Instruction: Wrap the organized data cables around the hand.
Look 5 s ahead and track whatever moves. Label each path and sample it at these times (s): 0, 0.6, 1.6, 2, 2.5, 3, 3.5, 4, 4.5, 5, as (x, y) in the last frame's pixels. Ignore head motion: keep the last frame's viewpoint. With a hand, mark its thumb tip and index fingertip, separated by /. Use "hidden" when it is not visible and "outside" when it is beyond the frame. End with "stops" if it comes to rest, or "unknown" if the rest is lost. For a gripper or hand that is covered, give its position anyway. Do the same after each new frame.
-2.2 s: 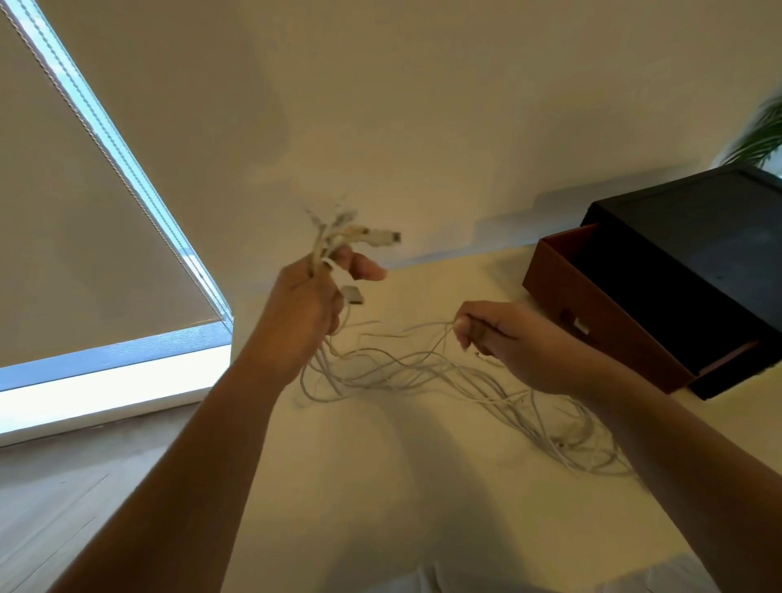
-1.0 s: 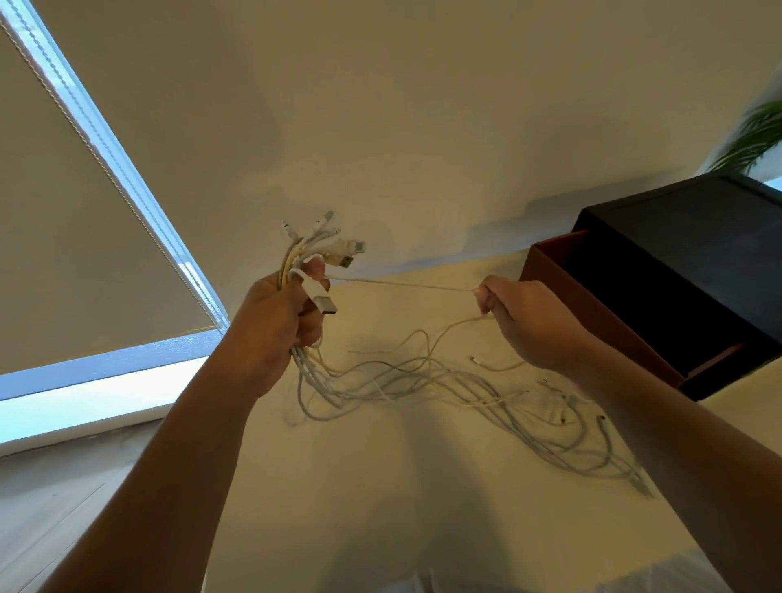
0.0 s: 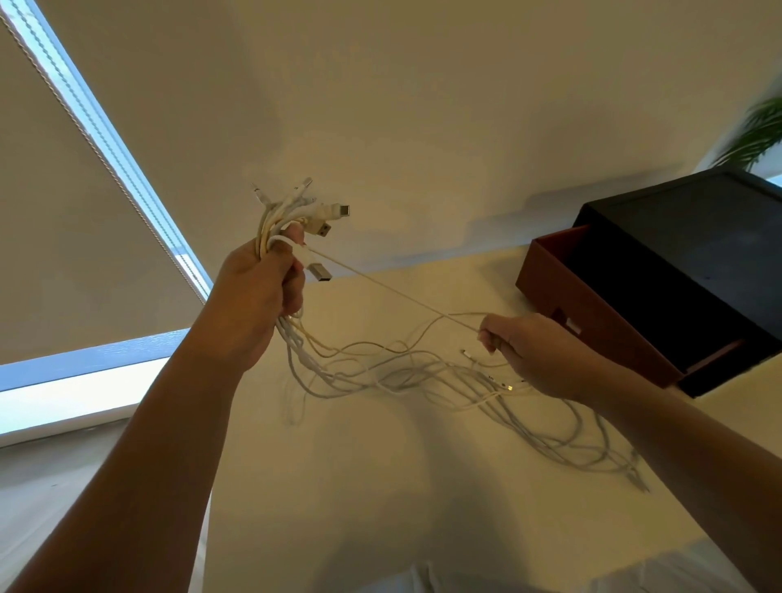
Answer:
bundle of white data cables: (312, 357) (294, 353) (321, 363) (351, 380) (355, 379) (364, 379) (366, 380) (337, 378) (356, 376) (339, 380)
left hand: (289, 241)/(304, 251) (256, 237)/(256, 240) (322, 234)/(357, 229) (382, 278)/(406, 304) (369, 297)/(393, 302) (384, 290)/(401, 297) (375, 286)/(359, 315) (321, 270)/(341, 276) (368, 256)/(402, 260) (343, 256)/(345, 291)
right hand: (498, 336)/(490, 350) (549, 344)/(546, 363) (528, 245)/(521, 275) (514, 217)/(507, 252) (437, 305)/(433, 296) (434, 291)/(456, 325) (470, 284)/(498, 316) (525, 283)/(521, 311) (416, 289)/(429, 322) (437, 288)/(444, 321)

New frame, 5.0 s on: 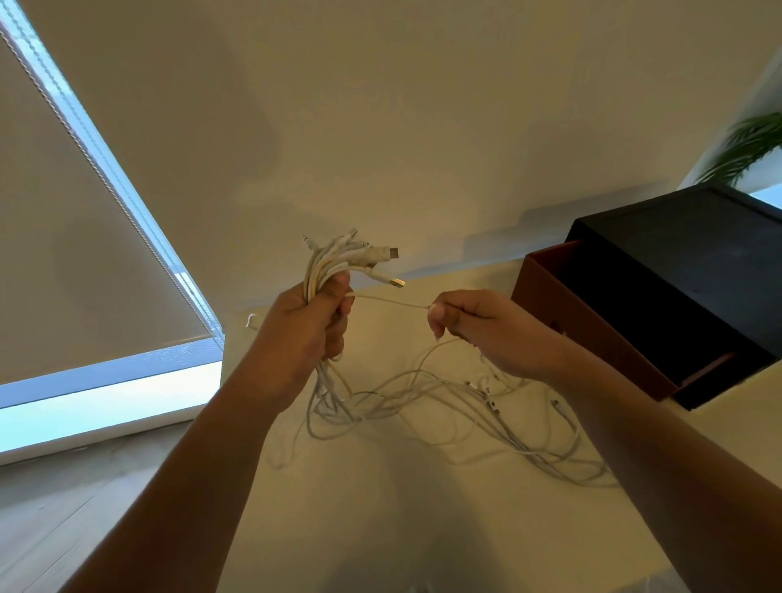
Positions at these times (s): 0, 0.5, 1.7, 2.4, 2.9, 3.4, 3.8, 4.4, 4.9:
bundle of white data cables: (336, 397) (346, 400) (313, 404) (367, 404) (367, 407) (360, 411) (337, 406) stops
left hand: (340, 274)/(342, 309) (361, 292)/(362, 329) (291, 277)/(312, 280) (396, 311)/(414, 332) (394, 315)/(404, 344) (377, 299)/(389, 327) (349, 283)/(363, 309) (353, 290)/(370, 316) (354, 290)/(368, 315)
right hand: (432, 305)/(440, 337) (435, 302)/(468, 329) (467, 331)/(500, 361) (439, 310)/(454, 335) (437, 308)/(458, 325) (443, 302)/(480, 335) (442, 327)/(460, 345) (457, 312)/(448, 342) (470, 298)/(453, 318)

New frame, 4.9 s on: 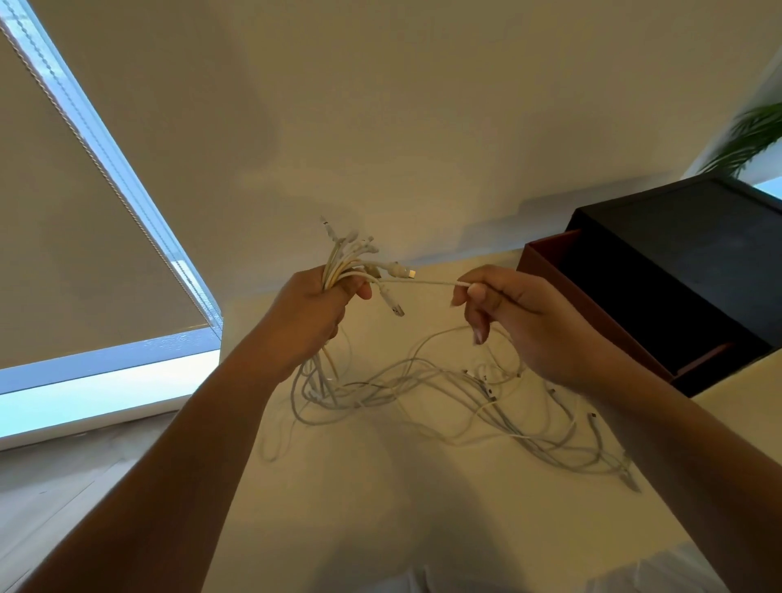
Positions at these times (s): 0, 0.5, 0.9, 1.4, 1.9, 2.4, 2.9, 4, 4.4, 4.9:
bundle of white data cables: (332, 389) (337, 392) (346, 393) (313, 373) (317, 360) (301, 367) (305, 371) (321, 368) (338, 355) (363, 344)
left hand: (352, 276)/(366, 300) (365, 285)/(380, 308) (368, 286)/(384, 316) (288, 232)/(320, 233) (304, 215)/(327, 246) (268, 211)/(273, 250) (289, 224)/(292, 260) (244, 213)/(273, 267) (299, 231)/(321, 285) (307, 230)/(311, 226)
right hand: (469, 284)/(452, 303) (461, 290)/(453, 296) (485, 274)/(479, 288) (534, 314)/(514, 284) (327, 343)/(322, 316) (386, 310)/(385, 334) (429, 277)/(418, 287) (442, 345)/(432, 351) (325, 359)/(323, 342) (363, 347)/(378, 369)

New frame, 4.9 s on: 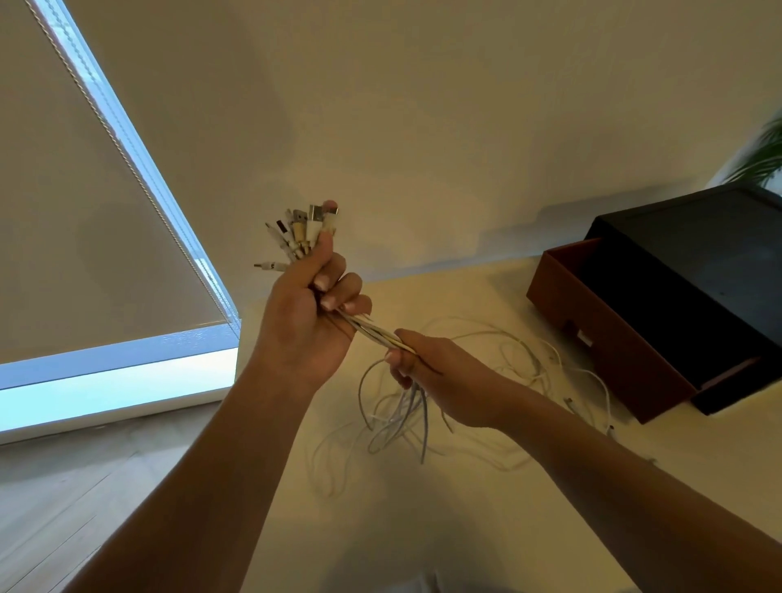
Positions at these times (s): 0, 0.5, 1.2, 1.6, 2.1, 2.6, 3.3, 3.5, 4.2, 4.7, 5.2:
bundle of white data cables: (385, 348) (385, 354) (375, 372) (382, 378) (362, 372) (358, 370) (345, 375) (350, 379) (351, 370) (338, 365) (321, 376)
left hand: (334, 235)/(339, 231) (336, 228)/(326, 281) (330, 223)/(338, 286) (346, 223)/(346, 284) (299, 204)/(302, 265) (314, 196)/(308, 254) (270, 188)/(268, 250) (284, 204)/(279, 265) (280, 191)/(272, 256) (241, 177)/(238, 250) (246, 183)/(234, 253)
right hand: (384, 351)/(398, 374) (387, 361)/(399, 385) (398, 352)/(400, 349) (411, 330)/(423, 336) (440, 340)/(445, 345) (448, 387)/(423, 365) (471, 356)/(458, 355) (443, 360)/(451, 360) (470, 343)/(454, 344) (522, 339)/(506, 349) (516, 351)/(506, 372)

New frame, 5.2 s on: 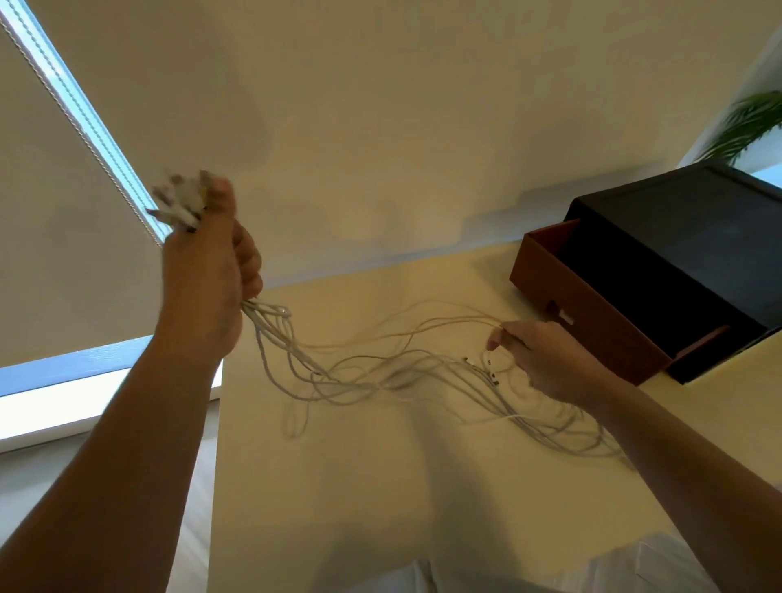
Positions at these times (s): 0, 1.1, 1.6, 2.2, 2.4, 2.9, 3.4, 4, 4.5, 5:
bundle of white data cables: (305, 361) (311, 370) (304, 368) (294, 364) (295, 364) (318, 367) (320, 374) (313, 374) (319, 371) (320, 368)
left hand: (218, 167)/(210, 239) (337, 243)/(317, 278) (320, 236)/(307, 270) (291, 209)/(284, 247) (283, 207)/(290, 222) (340, 238)/(354, 245) (361, 271)/(348, 299) (334, 265)/(322, 294) (354, 252)/(340, 282) (350, 244)/(336, 274)
right hand: (499, 329)/(489, 351) (471, 305)/(477, 329) (502, 303)/(507, 335) (526, 321)/(529, 353) (517, 330)/(525, 361) (448, 329)/(433, 285) (429, 286)/(433, 320) (434, 316)/(440, 343) (439, 336)/(449, 365) (439, 387)/(450, 403)

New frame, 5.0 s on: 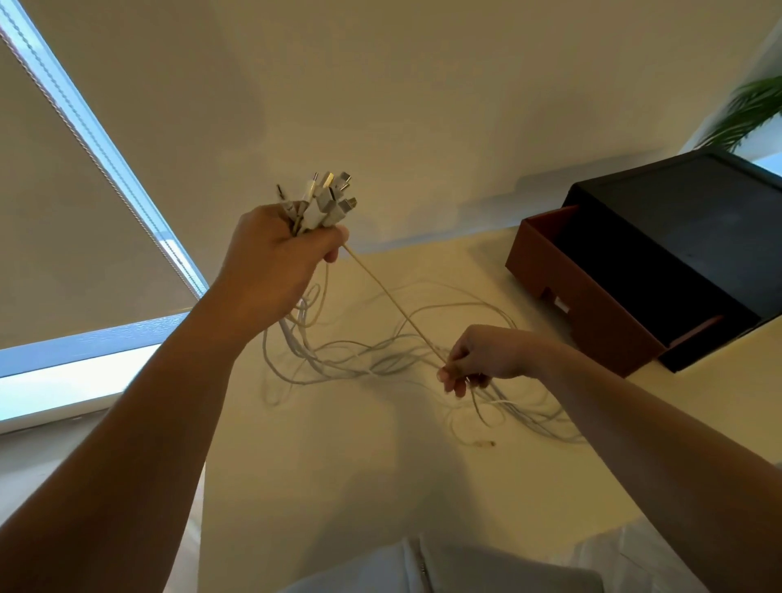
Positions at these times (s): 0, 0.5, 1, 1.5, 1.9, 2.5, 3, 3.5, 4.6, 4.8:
bundle of white data cables: (312, 355) (308, 351) (305, 350) (289, 341) (280, 342) (277, 352) (292, 342) (283, 344) (281, 341) (277, 340)
left hand: (342, 226)/(328, 257) (332, 217)/(320, 251) (330, 218)/(322, 258) (278, 191)/(275, 227) (258, 198)/(251, 223) (245, 212)/(248, 238) (284, 195)/(285, 223) (263, 195)/(265, 220) (283, 180)/(280, 209) (248, 176)/(243, 202)
right hand: (433, 374)/(444, 390) (454, 350)/(453, 367) (452, 345)/(464, 353) (477, 350)/(491, 354) (486, 358)/(498, 360) (504, 362)/(508, 363) (453, 353)/(448, 357) (465, 330)/(462, 344) (395, 300)/(392, 325) (441, 313)/(437, 338)

